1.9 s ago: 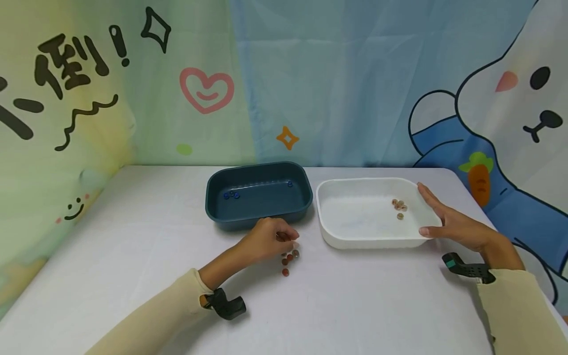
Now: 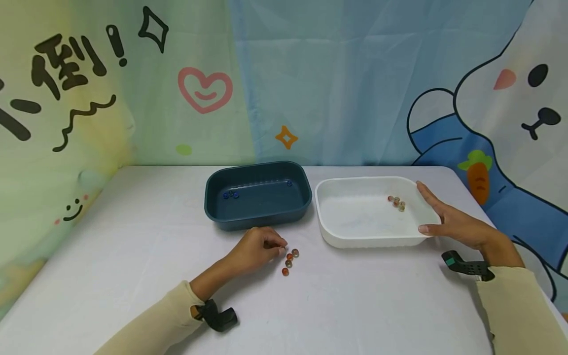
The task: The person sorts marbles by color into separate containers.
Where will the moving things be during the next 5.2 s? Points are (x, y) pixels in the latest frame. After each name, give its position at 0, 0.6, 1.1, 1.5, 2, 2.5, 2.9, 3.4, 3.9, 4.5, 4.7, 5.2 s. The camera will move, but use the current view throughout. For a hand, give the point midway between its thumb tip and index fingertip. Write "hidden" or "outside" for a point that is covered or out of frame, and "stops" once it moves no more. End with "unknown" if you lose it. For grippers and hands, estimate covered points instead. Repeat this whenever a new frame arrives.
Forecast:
orange glass marble: (286, 249) (285, 249) (287, 247) (303, 229) (328, 204) (331, 190) (336, 192) (411, 229) stops
left hand: (292, 247) (291, 246) (292, 244) (309, 228) (333, 206) (337, 189) (340, 182) (335, 195) (320, 224) (305, 250) (301, 256) (297, 268)

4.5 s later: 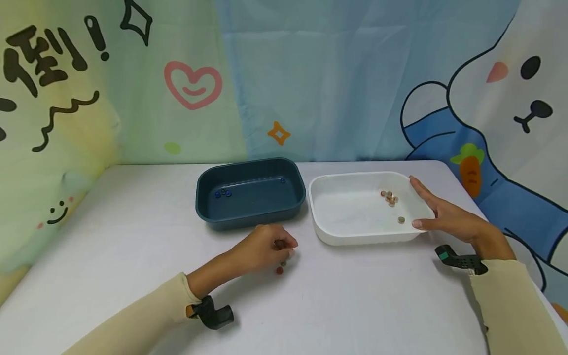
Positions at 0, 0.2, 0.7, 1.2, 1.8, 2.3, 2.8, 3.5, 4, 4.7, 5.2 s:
orange glass marble: (279, 270) (279, 270) (282, 271) (284, 271) (293, 263) (310, 254) (326, 239) (334, 202) (328, 191) (404, 228) (404, 228)
left hand: (300, 249) (296, 255) (292, 266) (291, 268) (300, 261) (317, 252) (331, 237) (340, 200) (335, 189) (336, 183) (333, 191)

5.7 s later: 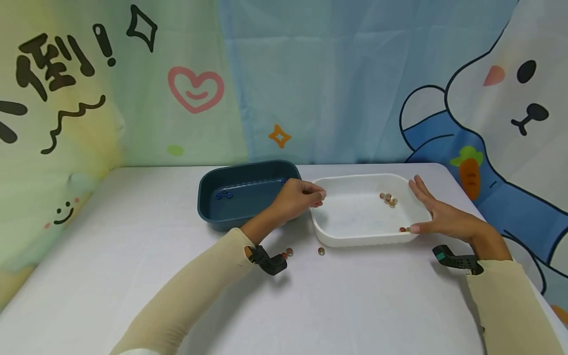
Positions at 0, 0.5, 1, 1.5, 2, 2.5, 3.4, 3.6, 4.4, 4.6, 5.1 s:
orange glass marble: (321, 250) (321, 250) (321, 250) (321, 250) (322, 251) (323, 248) (320, 249) (319, 248) (329, 226) (328, 219) (327, 205)
left hand: (331, 194) (329, 194) (321, 210) (321, 239) (327, 245) (330, 246) (328, 247) (326, 246) (335, 225) (335, 219) (333, 206)

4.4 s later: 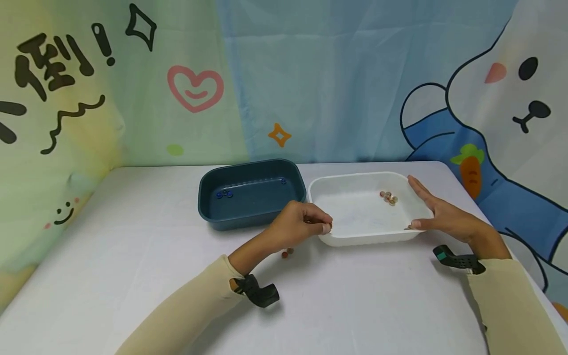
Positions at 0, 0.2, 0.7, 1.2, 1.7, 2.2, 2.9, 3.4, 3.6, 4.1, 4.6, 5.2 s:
orange glass marble: (330, 225) (329, 218) (328, 204) (330, 198) (389, 205) (389, 205) (389, 205) (389, 205) (389, 205) hidden hidden hidden
left hand: (336, 224) (336, 218) (333, 205) (337, 198) (338, 193) (339, 194) (326, 216) (312, 234) (307, 238) (294, 246) stops

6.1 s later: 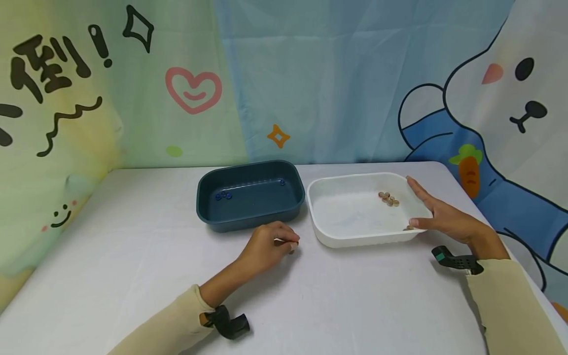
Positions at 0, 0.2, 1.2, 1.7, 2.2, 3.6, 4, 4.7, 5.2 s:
orange glass marble: (296, 244) (302, 241) (315, 213) (318, 209) (318, 208) (374, 195) stops
left hand: (304, 242) (308, 239) (323, 213) (326, 208) (326, 207) (330, 193) (329, 202) (313, 226) (301, 241)

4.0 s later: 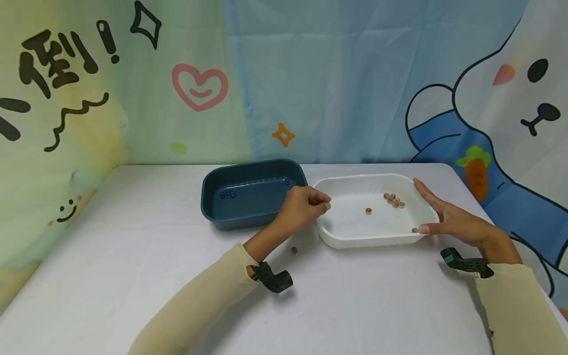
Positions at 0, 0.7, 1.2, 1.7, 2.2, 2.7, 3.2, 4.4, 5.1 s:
orange glass marble: (294, 250) (294, 250) (294, 250) (295, 250) (294, 248) (299, 248) (311, 235) (332, 207) (339, 194)
left hand: (335, 203) (318, 227) (305, 241) (304, 246) (303, 245) (307, 246) (317, 234) (339, 207) (345, 194)

